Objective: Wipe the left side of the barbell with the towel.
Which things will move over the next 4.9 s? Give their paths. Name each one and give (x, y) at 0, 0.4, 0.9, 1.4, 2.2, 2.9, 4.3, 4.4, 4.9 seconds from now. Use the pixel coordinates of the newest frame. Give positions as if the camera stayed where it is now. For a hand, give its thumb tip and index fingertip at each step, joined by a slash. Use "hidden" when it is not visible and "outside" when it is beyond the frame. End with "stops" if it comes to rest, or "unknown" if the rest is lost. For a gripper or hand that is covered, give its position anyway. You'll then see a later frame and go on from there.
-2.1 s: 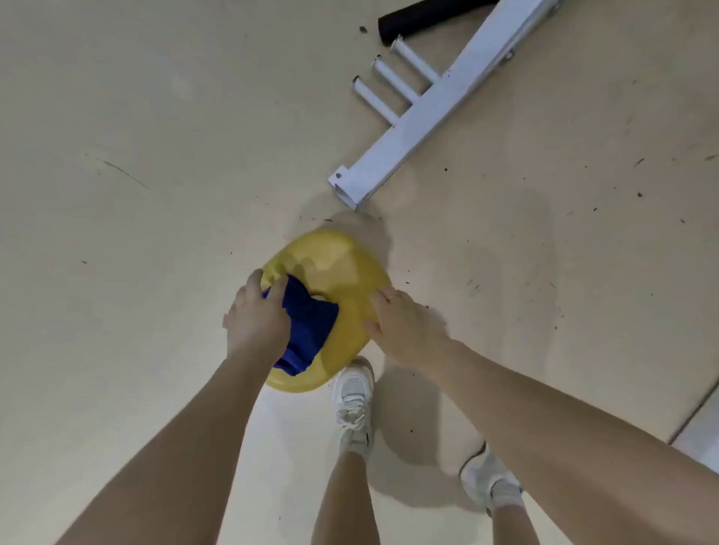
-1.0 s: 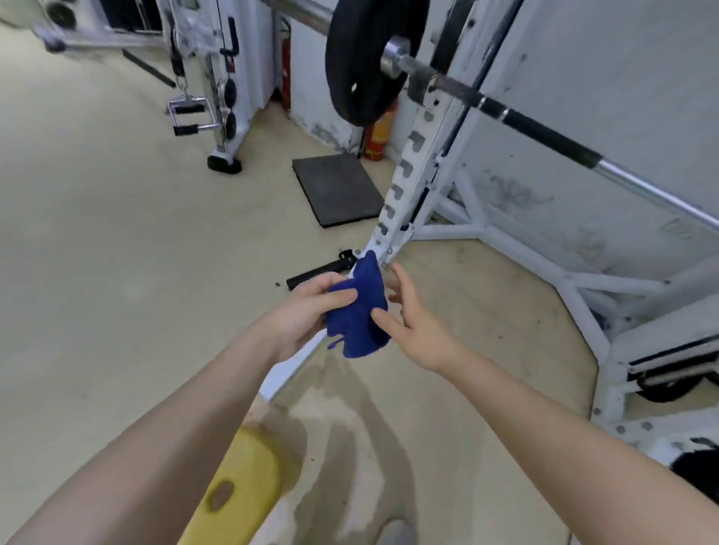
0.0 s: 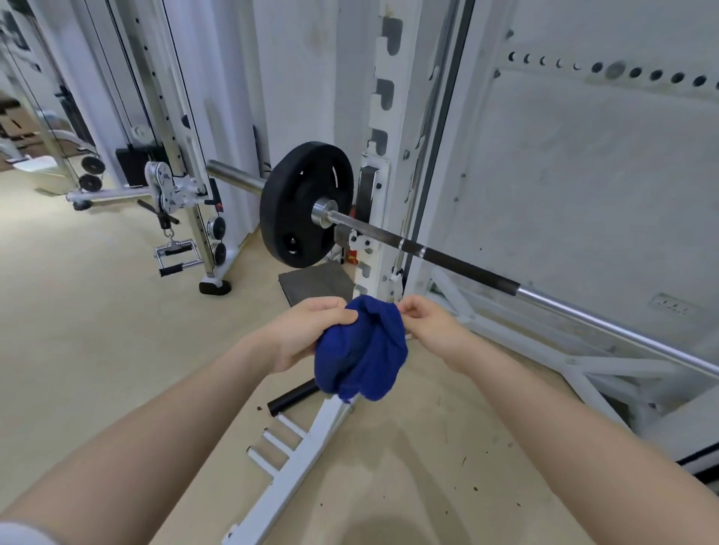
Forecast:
blue towel: (359, 348) (295, 315) (253, 263) (209, 245) (213, 155) (209, 191) (213, 186) (227, 190) (214, 184)
left hand: (358, 315)/(346, 324) (301, 270)/(300, 277) (225, 244)/(224, 253) (193, 208)/(193, 220) (201, 160)/(212, 152) (206, 165)/(226, 170) (218, 172)/(230, 169) (217, 172)/(229, 168) (216, 174)/(230, 163)
right hand: (388, 312)/(391, 318) (302, 306)/(307, 292) (254, 236)/(252, 246) (202, 225)/(203, 231) (196, 136)/(208, 155) (230, 159)/(230, 173) (237, 161)/(240, 177) (253, 165)/(250, 178) (236, 160)/(234, 169)

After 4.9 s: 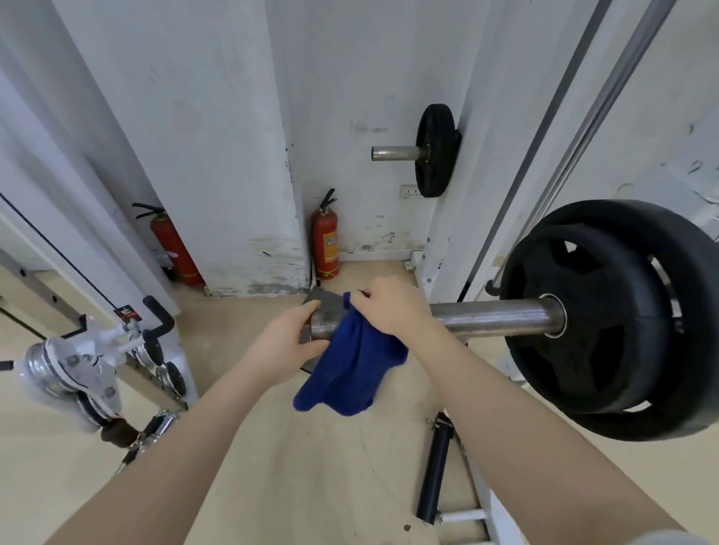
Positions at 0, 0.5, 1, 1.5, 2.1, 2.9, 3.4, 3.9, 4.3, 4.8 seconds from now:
blue towel: (353, 363) (411, 343) (417, 344) (474, 370) (475, 371) (475, 356) (424, 362) (365, 348) (355, 355) (401, 357)
left hand: (328, 339)/(319, 294) (331, 341)/(324, 299) (331, 341)/(324, 297) (330, 342)/(323, 299) (408, 345)/(408, 306) (410, 332)/(412, 293) (354, 315)/(341, 286) (320, 314)/(322, 314) (320, 319)/(322, 312) (319, 320)/(325, 305)
right hand: (352, 288)/(371, 311) (432, 312)/(432, 308) (464, 304)/(461, 307) (515, 300)/(513, 298) (516, 302)/(510, 297) (495, 288)/(489, 307) (447, 292)/(440, 311) (400, 288)/(408, 305) (389, 299)/(398, 306) (449, 297)/(452, 308)

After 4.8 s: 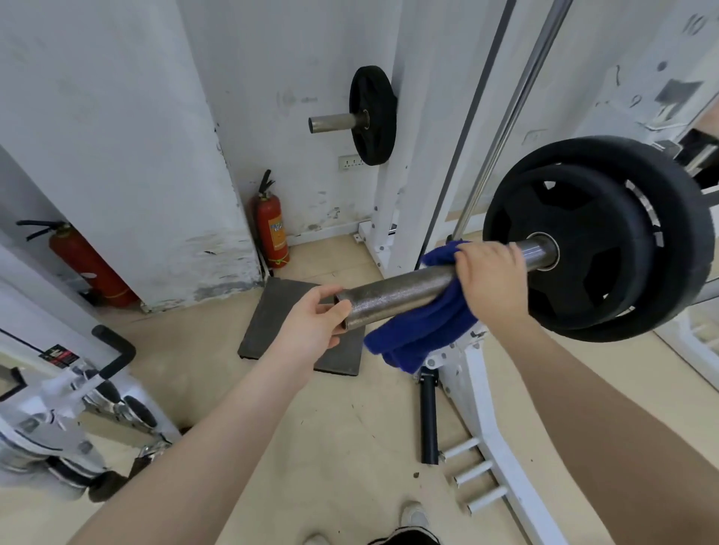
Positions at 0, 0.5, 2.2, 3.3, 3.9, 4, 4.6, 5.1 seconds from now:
blue towel: (426, 320) (478, 302) (377, 338) (362, 391) (395, 360) (422, 325) (459, 315) (475, 312)
left hand: (347, 302)/(345, 286) (428, 283)/(427, 254) (362, 304)/(342, 275) (353, 301)/(343, 279) (354, 303)/(341, 286) (353, 302)/(337, 282) (354, 298)/(360, 274) (453, 286)/(443, 258)
right hand: (465, 253)/(462, 263) (523, 244)/(513, 245) (411, 318)/(391, 315) (391, 339)/(379, 307) (437, 319)/(430, 304) (430, 311)/(439, 305) (468, 294)/(459, 293) (461, 322)/(457, 291)

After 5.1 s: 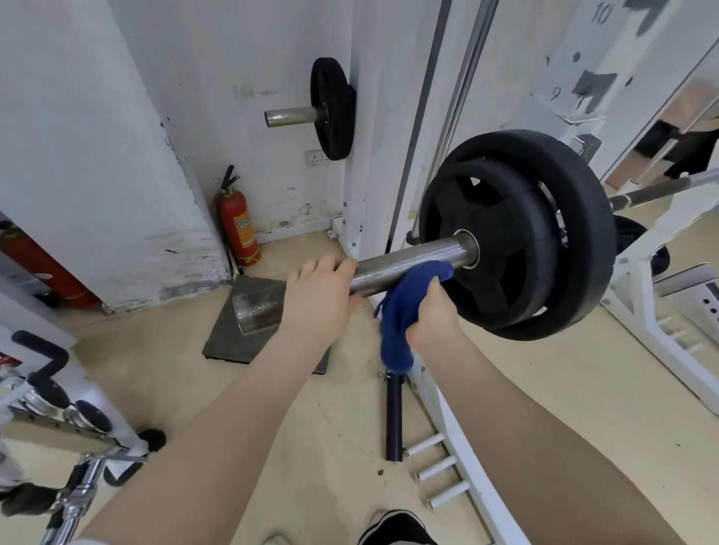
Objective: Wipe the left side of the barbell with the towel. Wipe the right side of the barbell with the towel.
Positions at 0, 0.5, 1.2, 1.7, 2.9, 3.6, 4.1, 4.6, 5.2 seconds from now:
blue towel: (403, 311) (413, 295) (393, 256) (421, 309) (660, 309) (617, 259) (524, 254) (534, 265) (540, 262)
left hand: (360, 287)/(353, 258) (353, 289)/(349, 257) (353, 289)/(338, 247) (351, 295)/(338, 254) (615, 272)/(596, 233) (609, 255)/(590, 194) (622, 234)/(581, 190) (592, 227)/(582, 192) (595, 228)/(579, 199)
right hand: (387, 322)/(387, 290) (430, 281)/(438, 265) (388, 245)/(403, 256) (425, 246)/(427, 244) (698, 241)/(707, 269) (659, 201)/(631, 215) (536, 245)/(519, 213) (527, 227)/(519, 223) (535, 228)/(526, 223)

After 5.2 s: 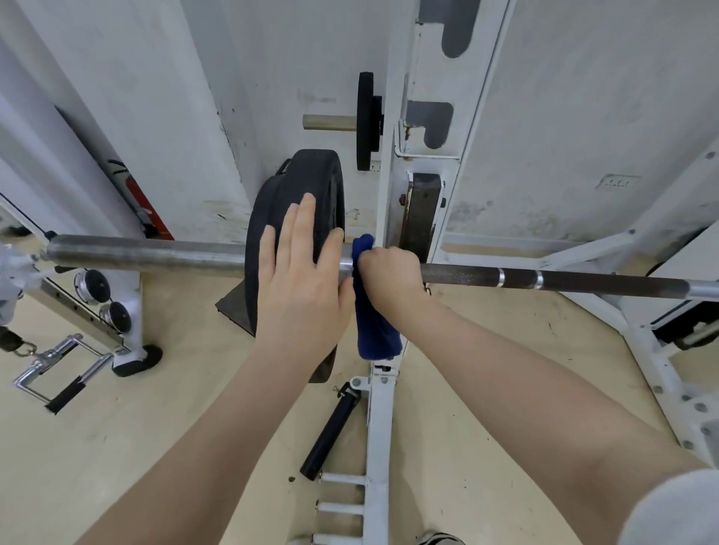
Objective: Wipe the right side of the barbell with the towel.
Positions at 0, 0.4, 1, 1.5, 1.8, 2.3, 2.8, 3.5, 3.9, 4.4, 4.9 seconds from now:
blue towel: (372, 309) (433, 260) (475, 298) (442, 305) (440, 305) (445, 307) (453, 302) (505, 305) (516, 317) (554, 317) (561, 307)
left hand: (336, 274)/(328, 235) (387, 281)/(389, 244) (374, 287)/(387, 260) (387, 283)/(392, 251) (386, 280)/(390, 254) (377, 276)/(386, 252) (377, 276)/(385, 259) (481, 266)/(480, 260) (504, 298)/(510, 273) (489, 304)/(506, 289) (512, 283)/(507, 270)
right hand: (376, 269)/(375, 262) (460, 251)/(454, 236) (481, 250)/(478, 229) (444, 288)/(449, 269) (475, 301)/(464, 262) (493, 297)/(483, 275) (496, 297)/(477, 252) (573, 303)/(563, 277) (571, 306)/(558, 278) (585, 311)/(576, 273) (582, 308)/(573, 274)

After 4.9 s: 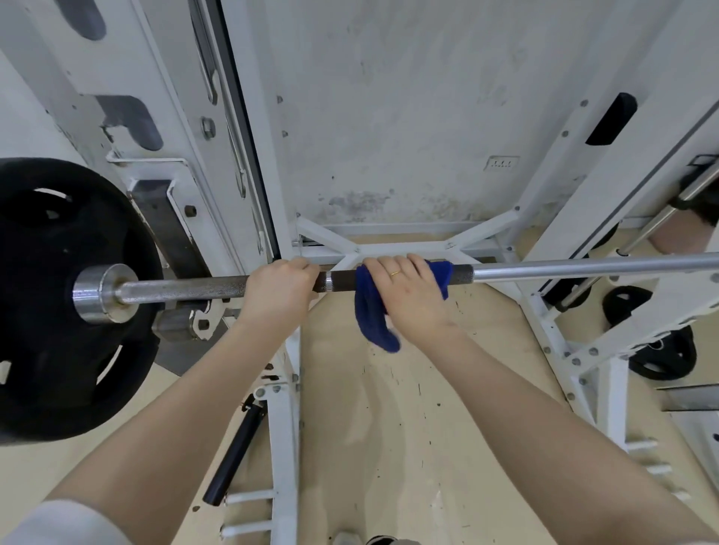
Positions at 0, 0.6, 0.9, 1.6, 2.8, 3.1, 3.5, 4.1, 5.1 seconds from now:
blue towel: (373, 303) (385, 304) (389, 309) (410, 299) (494, 301) (478, 277) (497, 299) (496, 292) (454, 301)
left hand: (310, 287)/(306, 273) (316, 280)/(312, 285) (317, 278)/(313, 281) (385, 284)/(386, 258) (445, 277)/(442, 251) (450, 276)/(443, 256) (444, 277)/(440, 270) (444, 284)/(441, 271) (447, 274)/(442, 264)
right hand: (393, 302)/(380, 268) (413, 297)/(403, 262) (434, 298)/(418, 266) (423, 309)/(421, 270) (513, 253)/(515, 238) (470, 266)/(470, 252) (507, 285)/(501, 255) (501, 322)/(506, 264) (464, 293)/(461, 253)

